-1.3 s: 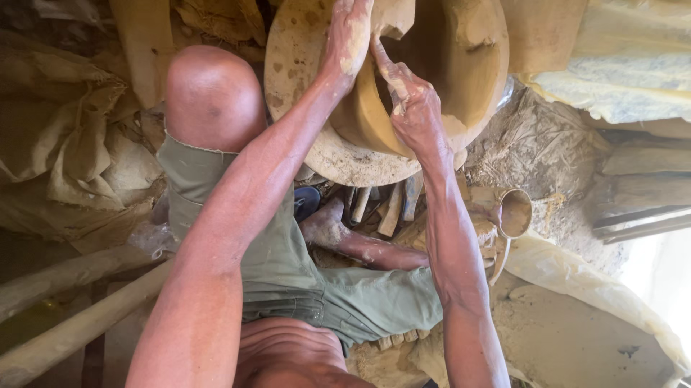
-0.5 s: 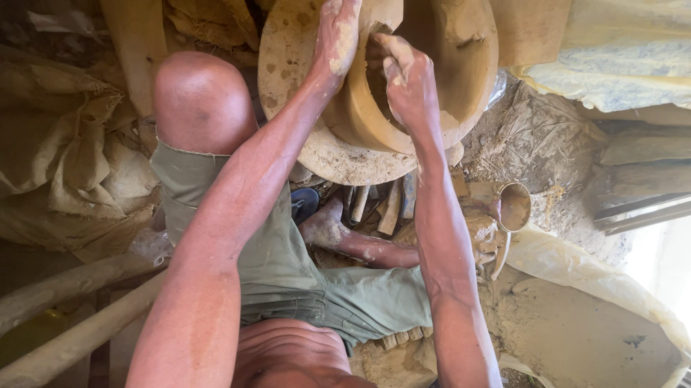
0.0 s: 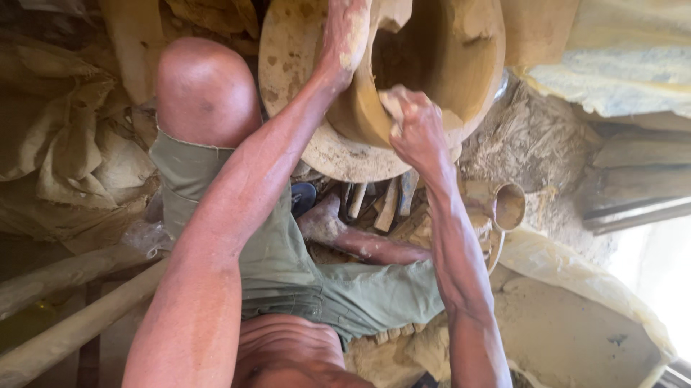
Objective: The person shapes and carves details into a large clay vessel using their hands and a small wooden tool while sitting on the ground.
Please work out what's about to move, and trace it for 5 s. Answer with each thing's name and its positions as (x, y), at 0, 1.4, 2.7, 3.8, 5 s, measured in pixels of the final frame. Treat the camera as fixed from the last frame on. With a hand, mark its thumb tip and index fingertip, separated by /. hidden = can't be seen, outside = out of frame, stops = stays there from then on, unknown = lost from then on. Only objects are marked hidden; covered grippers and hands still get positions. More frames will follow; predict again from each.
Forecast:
large clay vessel: (419, 56) (426, 66) (399, 89) (404, 63) (433, 85)
round pottery turntable: (360, 108) (370, 110) (384, 135) (397, 119) (407, 126)
left hand: outside outside/(371, 11) (359, 7)/(353, 9) (399, 23)/outside (413, 14)/outside
right hand: (401, 125)/(392, 97) (440, 35)/(462, 34) (411, 201)/(412, 198) (391, 203)/(395, 200) (405, 211)/(414, 198)

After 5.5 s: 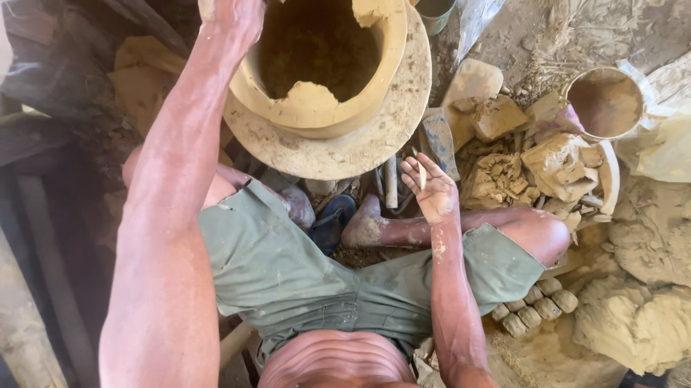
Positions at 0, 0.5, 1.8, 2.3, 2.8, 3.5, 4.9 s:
large clay vessel: (318, 54) (316, 60) (289, 32) (284, 33) (285, 28) (293, 32) (257, 42)
small wooden carving tool: (421, 175) (420, 179) (329, 60) (321, 70) (313, 66) hidden hidden
left hand: (259, 30)/outside (256, 30)/outside (311, 136)/(293, 78) (308, 132)/(294, 76) (308, 135)/(295, 79) (319, 137)/(300, 88) (315, 132)/(226, 67)
right hand: (432, 172)/(421, 156) (418, 175)/(422, 160) (392, 2)/(366, 28) (397, 13)/(372, 75) (384, 14)/(364, 72) outside/(339, 58) (299, 14)/(321, 70)

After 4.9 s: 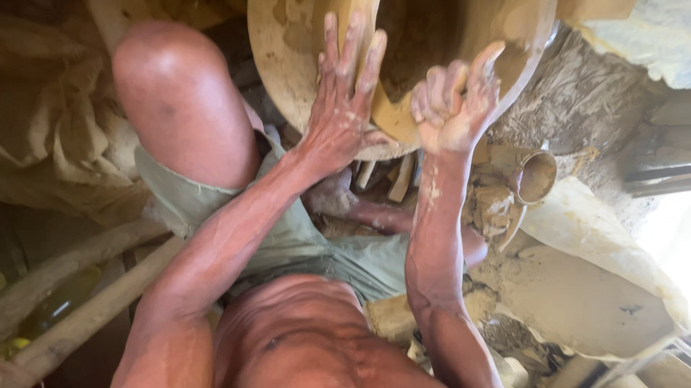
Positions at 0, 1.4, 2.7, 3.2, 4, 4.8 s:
large clay vessel: (437, 52) (439, 44) (535, 157) (535, 157) (493, 89) (485, 78)
round pottery turntable: (362, 92) (362, 92) (362, 92) (362, 92) (382, 102) (391, 104)
small wooden carving tool: hidden hidden (458, 281) (470, 265) (468, 132) (445, 96)
left hand: (394, 147)/(380, 49) (400, 149)/(377, 56) (432, 231)/(429, 206) (388, 169)/(381, 167) (412, 89)/(368, 13) (412, 79)/(375, 22)
right hand: (503, 66)/(459, 111) (480, 34)/(440, 88) (533, 306)/(497, 307) (534, 283)/(497, 268) (579, 93)/(512, 123) (556, 49)/(492, 92)

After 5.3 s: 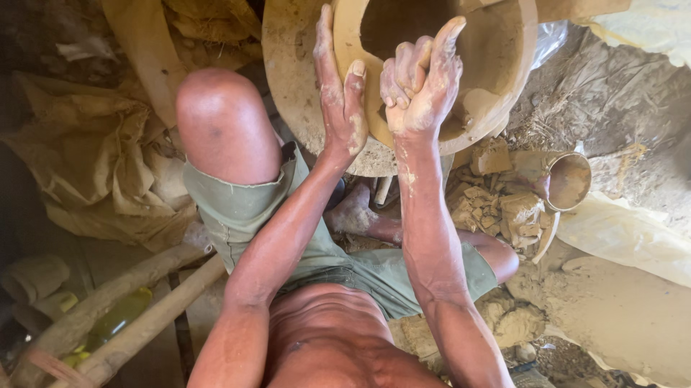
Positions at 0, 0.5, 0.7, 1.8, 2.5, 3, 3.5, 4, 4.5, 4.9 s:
large clay vessel: (432, 59) (436, 57) (435, 58) (431, 99) (431, 99) (431, 99) (421, 89) (422, 94) (431, 89) (443, 94)
round pottery turntable: (373, 106) (373, 110) (373, 110) (373, 110) (373, 110) (373, 110) (367, 113) (366, 115) (377, 116) (382, 119)
small wooden carving tool: hidden hidden hidden (421, 262) (519, 287) (478, 247) (432, 226) (392, 208) (358, 192) (472, 216)
left hand: (359, 64)/(326, 18) (360, 55)/(330, 13) (359, 54)/(333, 11) (405, 257)/(397, 250) (479, 258)/(504, 233) (372, 121)/(313, 71) (367, 92)/(327, 30) (364, 57)/(357, 37) (373, 69)/(365, 18) (403, 94)/(375, 27)
right hand: (468, 33)/(428, 77) (459, 39)/(425, 92) (464, 50)/(429, 99) (487, 252)/(451, 268) (594, 343)/(553, 321) (553, 273)/(508, 265) (571, 233)/(518, 234) (327, 176)/(315, 157) (355, 200)/(354, 185) (499, 200)/(485, 187)

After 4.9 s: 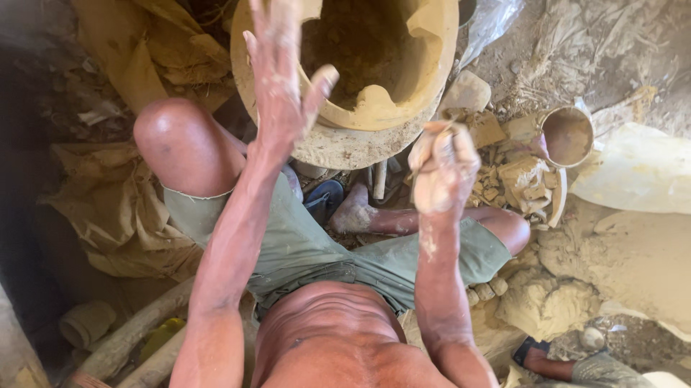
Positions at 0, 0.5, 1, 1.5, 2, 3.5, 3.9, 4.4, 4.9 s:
small wooden carving tool: (423, 162) (398, 78) (389, 80) (383, 77) hidden hidden hidden hidden hidden
left hand: (327, 62)/(274, 5) (362, 140)/(356, 82) (358, 137)/(354, 79) (348, 106)/(356, 75) (359, 136)/(355, 80) (357, 129)/(281, 70) (359, 128)/(281, 72) (358, 130)/(285, 67) (355, 124)/(280, 64)
right hand: (442, 137)/(430, 130) (494, 52)/(451, 84) (493, 47)/(442, 92) (481, 46)/(440, 91) (454, 32)/(425, 81) (384, 14)/(387, 68) (394, 23)/(386, 60) (387, 19)/(385, 68) (451, 30)/(423, 22)

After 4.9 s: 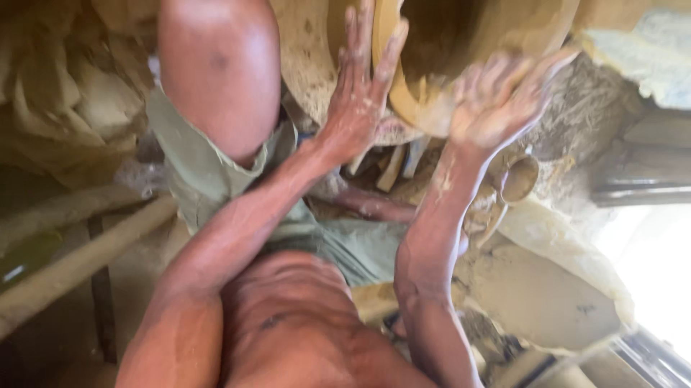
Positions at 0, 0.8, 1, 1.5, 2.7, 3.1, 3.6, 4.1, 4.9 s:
large clay vessel: (459, 48) (455, 31) (453, 28) (463, 52) (474, 94) (474, 94) (474, 94) (474, 94) (485, 76)
small wooden carving tool: hidden hidden hidden (485, 164) (485, 266) (432, 256) (425, 247) (448, 226) (472, 119)
left hand: (409, 127)/(401, 33) (412, 128)/(397, 39) (413, 130)/(400, 40) (406, 120)/(408, 39) (395, 230)/(417, 224) (414, 175)/(428, 120) (438, 187)/(461, 144) (393, 147)/(370, 92) (440, 72)/(422, 8)
right hand: (541, 93)/(521, 67) (512, 52)/(471, 98) (508, 47)/(469, 84) (593, 203)/(609, 194) (554, 301)/(526, 289) (494, 251)/(466, 257) (485, 235)/(459, 245) (515, 231)/(484, 233) (591, 114)/(520, 133)

